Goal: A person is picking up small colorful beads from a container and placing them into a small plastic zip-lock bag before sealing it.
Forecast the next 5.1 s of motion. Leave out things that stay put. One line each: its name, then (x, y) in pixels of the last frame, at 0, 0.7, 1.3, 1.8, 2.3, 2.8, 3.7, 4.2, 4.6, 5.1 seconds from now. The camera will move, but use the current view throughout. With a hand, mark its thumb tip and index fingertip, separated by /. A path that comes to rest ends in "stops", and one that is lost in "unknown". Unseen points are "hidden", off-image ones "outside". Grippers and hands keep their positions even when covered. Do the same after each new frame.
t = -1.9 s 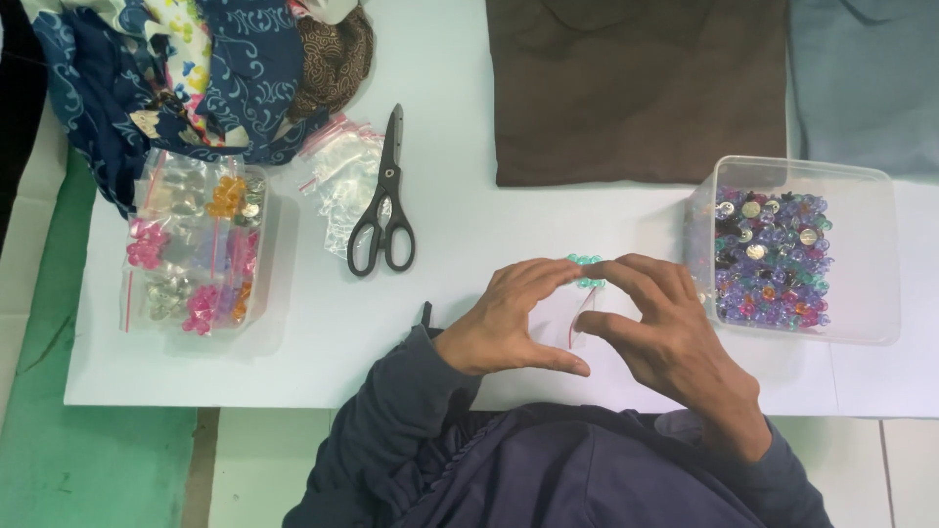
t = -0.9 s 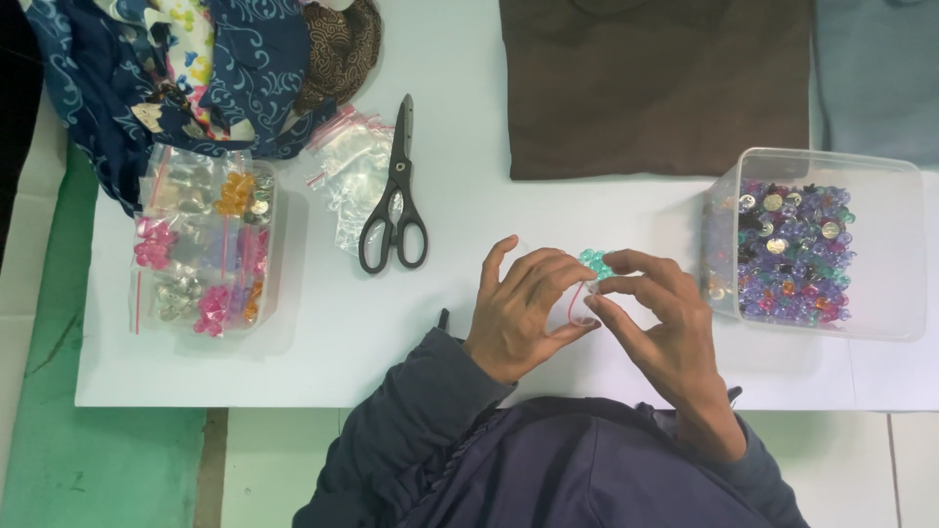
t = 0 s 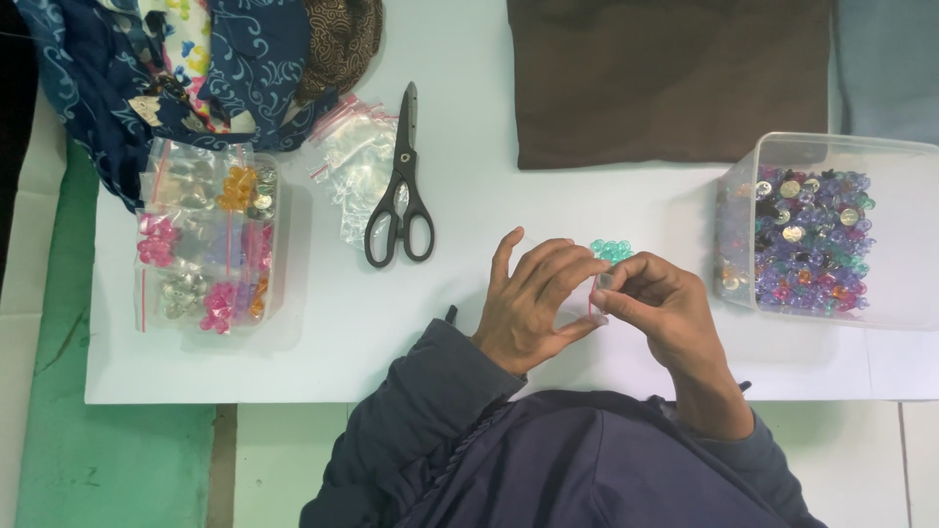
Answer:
small clear zip-lock bag with red strip: (593, 298) (602, 298) (585, 288) (554, 269) (592, 284) (566, 276) (564, 269) (581, 279) (568, 273) (578, 281)
left hand: (607, 316)/(607, 260) (623, 323)/(616, 262) (604, 304)/(596, 260) (593, 298)/(554, 226) (616, 311)/(597, 251) (596, 284)/(579, 251) (599, 292)/(576, 232) (606, 304)/(593, 246) (604, 289)/(583, 240) (601, 302)/(587, 254)
right hand: (594, 300)/(602, 287) (605, 288)/(612, 275) (640, 279)/(588, 287) (651, 266)/(647, 254) (632, 274)/(643, 259) (638, 256)/(642, 242) (641, 245)/(637, 229) (624, 262)/(625, 241) (629, 265)/(636, 253) (622, 264)/(635, 256)

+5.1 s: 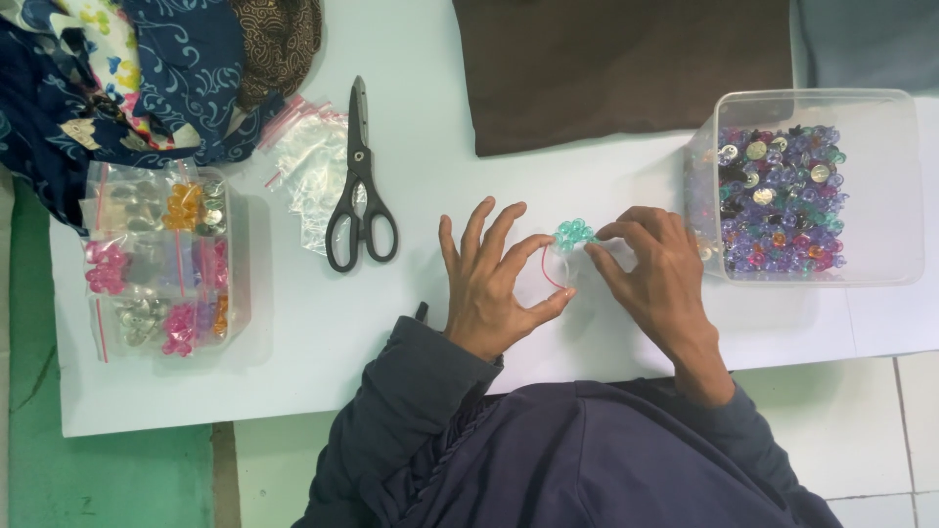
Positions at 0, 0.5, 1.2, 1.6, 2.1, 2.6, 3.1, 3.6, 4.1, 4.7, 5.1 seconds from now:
small clear zip-lock bag with red strip: (547, 270) (526, 264) (538, 263) (531, 263) (542, 263) (531, 262) stops
bunch of teal beads: (572, 235) (572, 235) (572, 235) (572, 235) (572, 235) (572, 235) (572, 235) (572, 235) (496, 283) (494, 287) (504, 285)
left hand: (573, 289)/(552, 241) (567, 283)/(532, 228) (564, 281)/(544, 233) stops
right hand: (593, 247)/(605, 237) (599, 233)/(599, 218) (576, 258)/(571, 239) (592, 230)/(580, 215) (577, 256)/(568, 237) (585, 234)/(583, 223) (565, 257)/(561, 241) (575, 231)/(565, 218) (565, 250)/(559, 231) (576, 249)/(577, 236) (566, 255)/(565, 234)

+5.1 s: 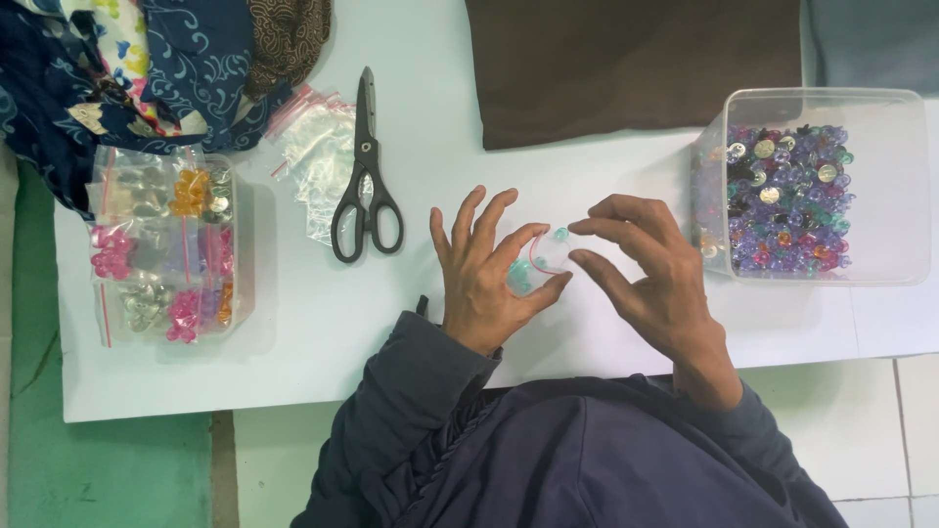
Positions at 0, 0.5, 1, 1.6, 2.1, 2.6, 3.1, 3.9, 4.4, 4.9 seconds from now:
small clear zip-lock bag with red strip: (540, 260) (538, 255) (537, 249) (564, 213) (559, 198) (555, 205) (560, 202) (563, 213) (560, 218) (563, 206)
bunch of teal beads: (521, 273) (517, 263) (515, 265) (542, 234) (548, 222) (550, 225) (548, 232) (552, 229) (552, 243) (556, 234)
left hand: (571, 274)/(547, 230) (568, 272)/(541, 226) (569, 263)/(537, 220) (591, 232)/(545, 181) (525, 213)/(525, 179) (545, 232)/(537, 206) (549, 219)/(547, 207) (549, 227)/(544, 221) (542, 223)/(541, 214) (550, 228)/(544, 227)
right hand: (574, 251)/(573, 230) (573, 239)/(568, 223) (564, 238)/(559, 220) (561, 233)/(560, 216) (561, 212)/(566, 216) (564, 219)/(574, 227) (557, 234)/(558, 229) (561, 234)/(558, 218) (558, 227)/(554, 229) (566, 224)/(564, 218)

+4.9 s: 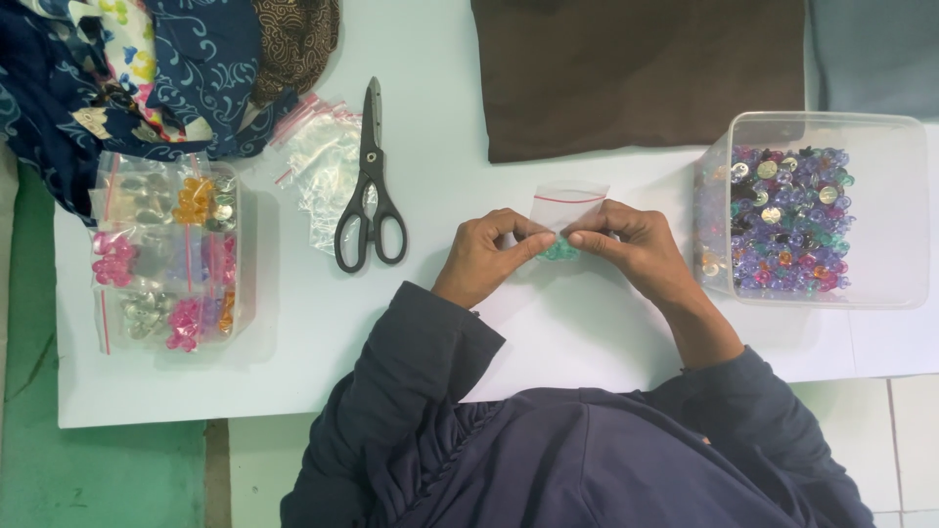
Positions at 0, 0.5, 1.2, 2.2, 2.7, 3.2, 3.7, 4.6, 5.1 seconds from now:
small clear zip-lock bag with red strip: (565, 221) (555, 217) (560, 221) (557, 245) (558, 248) (559, 238) (566, 230) (571, 245) (567, 244)
bunch of teal beads: (558, 249) (556, 246) (556, 250) (566, 267) (555, 268) (562, 263) (559, 256) (561, 267) (552, 260)
left hand: (552, 243)/(546, 242) (552, 245)/(546, 244) (558, 253)/(544, 245) (567, 272)/(552, 264) (568, 278)/(542, 272) (561, 261)/(549, 257) (542, 246)/(537, 244) (564, 261)/(558, 254) (551, 242)/(548, 232)
right hand: (568, 239)/(566, 233) (561, 249)/(565, 237) (559, 249)/(568, 251) (568, 250)/(569, 239) (553, 265)/(555, 254) (570, 249)/(570, 240) (571, 244)/(573, 238) (580, 256)/(578, 245) (588, 248)/(586, 235)

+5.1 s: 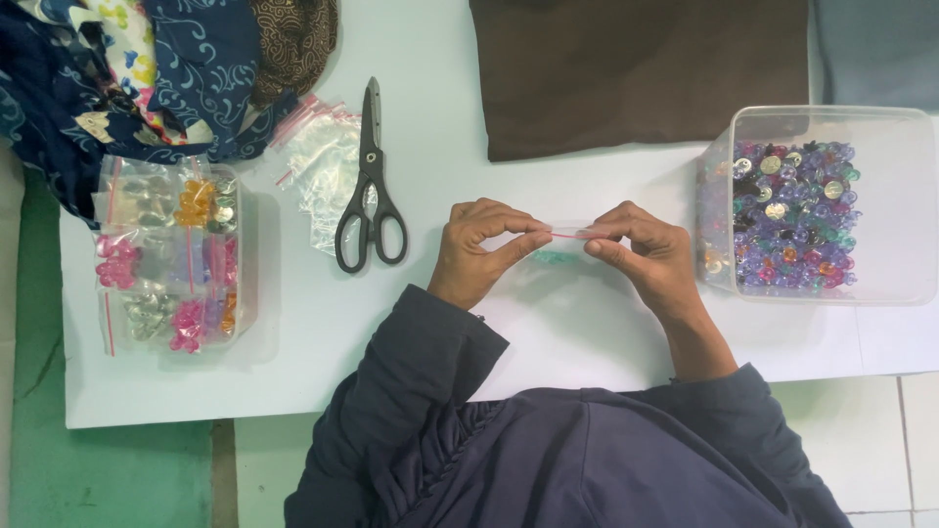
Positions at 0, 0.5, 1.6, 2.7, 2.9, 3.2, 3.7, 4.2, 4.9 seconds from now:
left hand: (549, 240)/(545, 230) (550, 242)/(547, 236) (559, 246)/(558, 240) (564, 246)/(562, 240) (571, 253)/(569, 246) (565, 249)/(564, 242) (573, 256)/(572, 249) (571, 246)/(567, 237) (569, 244)/(565, 239)
right hand: (586, 245)/(585, 232) (599, 237)/(599, 226) (598, 238)/(596, 232) (592, 245)/(591, 242) (590, 251)/(588, 239) (601, 241)/(599, 235) (562, 268)/(566, 246) (539, 268)/(544, 260) (559, 261)/(558, 258)

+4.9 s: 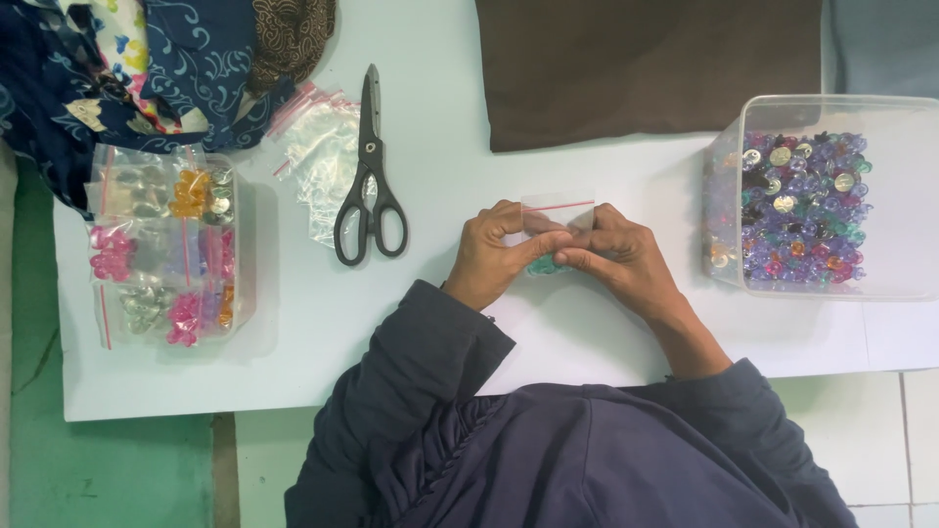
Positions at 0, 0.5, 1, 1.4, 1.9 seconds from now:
small clear zip-lock bag with red strip: (556, 232) (531, 235) (415, 295) (234, 297) (131, 230)
bunch of teal beads: (544, 265) (530, 268) (444, 309) (267, 283) (98, 181)
left hand: (567, 240)/(564, 235) (547, 231)/(544, 221) (375, 290)/(375, 284) (181, 322)/(173, 320) (155, 267)/(152, 278)
right hand: (558, 257)/(556, 253) (540, 267)/(537, 256) (455, 297)/(440, 281) (266, 272)/(254, 236) (71, 172)/(30, 140)

